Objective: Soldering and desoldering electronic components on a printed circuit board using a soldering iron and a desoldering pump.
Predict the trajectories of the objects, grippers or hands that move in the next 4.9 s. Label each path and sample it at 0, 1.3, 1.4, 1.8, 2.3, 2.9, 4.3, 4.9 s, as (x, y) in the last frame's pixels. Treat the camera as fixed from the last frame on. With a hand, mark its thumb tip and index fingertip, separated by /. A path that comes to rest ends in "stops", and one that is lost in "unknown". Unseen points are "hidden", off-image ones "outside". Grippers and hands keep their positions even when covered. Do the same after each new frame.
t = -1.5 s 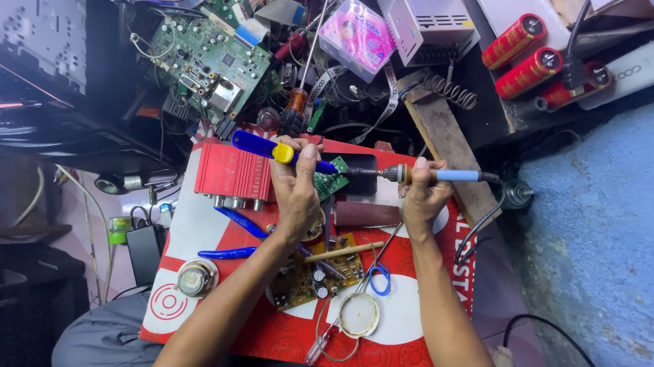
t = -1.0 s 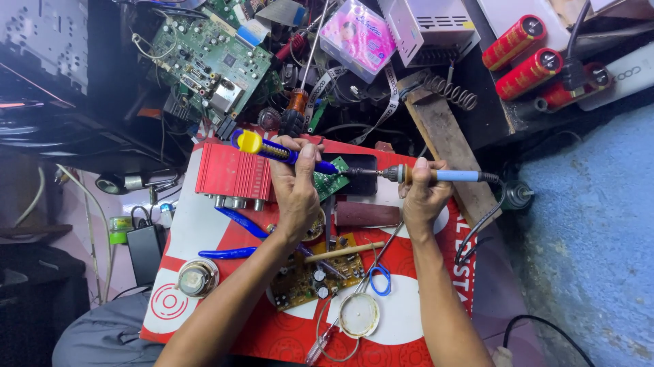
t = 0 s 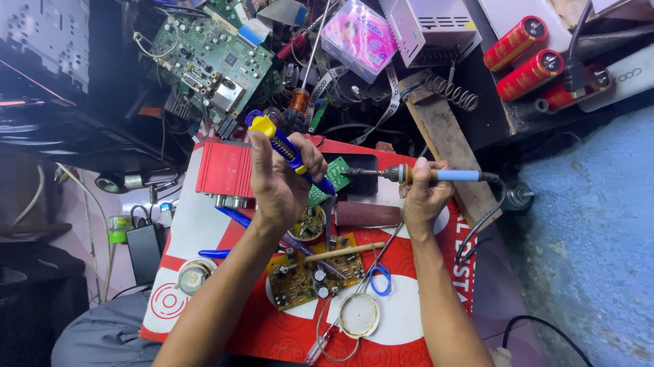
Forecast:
blue and yellow desoldering pump: (289, 154) (280, 144) (279, 143) (288, 146) (297, 141) (299, 140) (288, 145) (320, 143)
left hand: (245, 136)/(303, 164) (301, 136)/(289, 135) (301, 137)/(288, 136) (315, 142)/(302, 140) (321, 141)/(311, 138) (323, 140)/(314, 138) (325, 148)/(305, 136) (339, 166)/(321, 156)
right hand: (423, 158)/(414, 170) (423, 159)/(415, 169) (422, 159)/(415, 169) (422, 158)/(415, 169) (423, 158)/(414, 170) (422, 157)/(414, 169) (438, 157)/(425, 172) (438, 158)/(424, 172)

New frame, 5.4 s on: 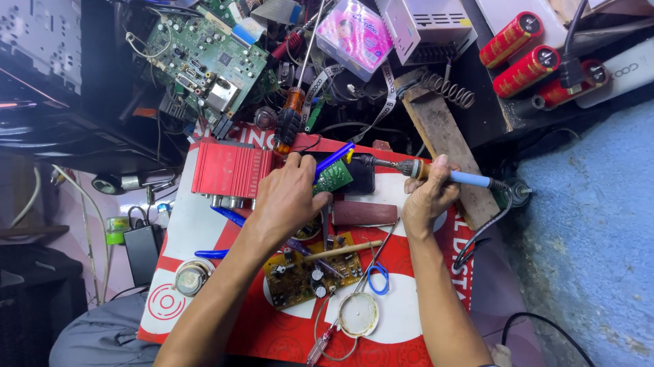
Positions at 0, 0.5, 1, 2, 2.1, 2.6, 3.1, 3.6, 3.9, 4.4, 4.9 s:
blue and yellow desoldering pump: (321, 167) (316, 158) (315, 156) (315, 154) (317, 156) (324, 165) stops
soldering iron with light blue handle: (433, 172) (437, 170) (436, 171) (437, 172) (437, 172) (426, 175) (423, 174) (422, 174) (420, 173) stops
left hand: (327, 199)/(309, 175) (332, 195)/(317, 165) (333, 193)/(320, 163) (326, 190)/(310, 159) (326, 191)/(311, 161) (327, 195)/(316, 168) stops
right hand: (445, 159)/(430, 170) (451, 158)/(435, 171) (449, 158)/(433, 172) (449, 158)/(433, 171) (450, 159)/(435, 172) (437, 158)/(425, 172) (430, 158)/(420, 172) stops

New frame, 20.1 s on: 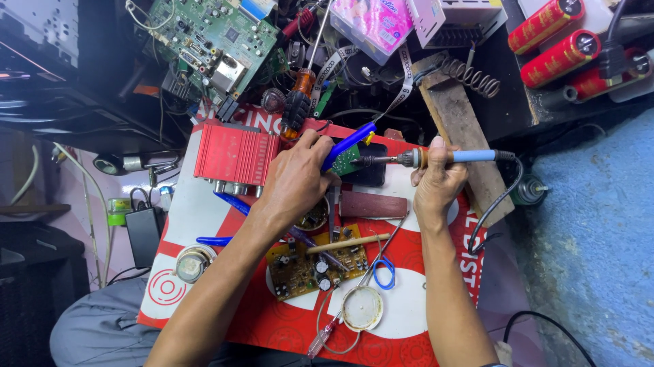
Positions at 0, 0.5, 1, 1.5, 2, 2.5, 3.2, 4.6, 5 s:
blue and yellow desoldering pump: (337, 149) (338, 150) (337, 150) (337, 150) (338, 150) (337, 150) (336, 150) (319, 135) (293, 119)
left hand: (335, 181)/(328, 152) (335, 183)/(329, 152) (336, 181)/(330, 151) (336, 182)/(330, 151) (337, 181)/(331, 152) (335, 180)/(331, 151) (336, 181)/(331, 151) (344, 160)/(322, 133) (318, 119)/(316, 107)

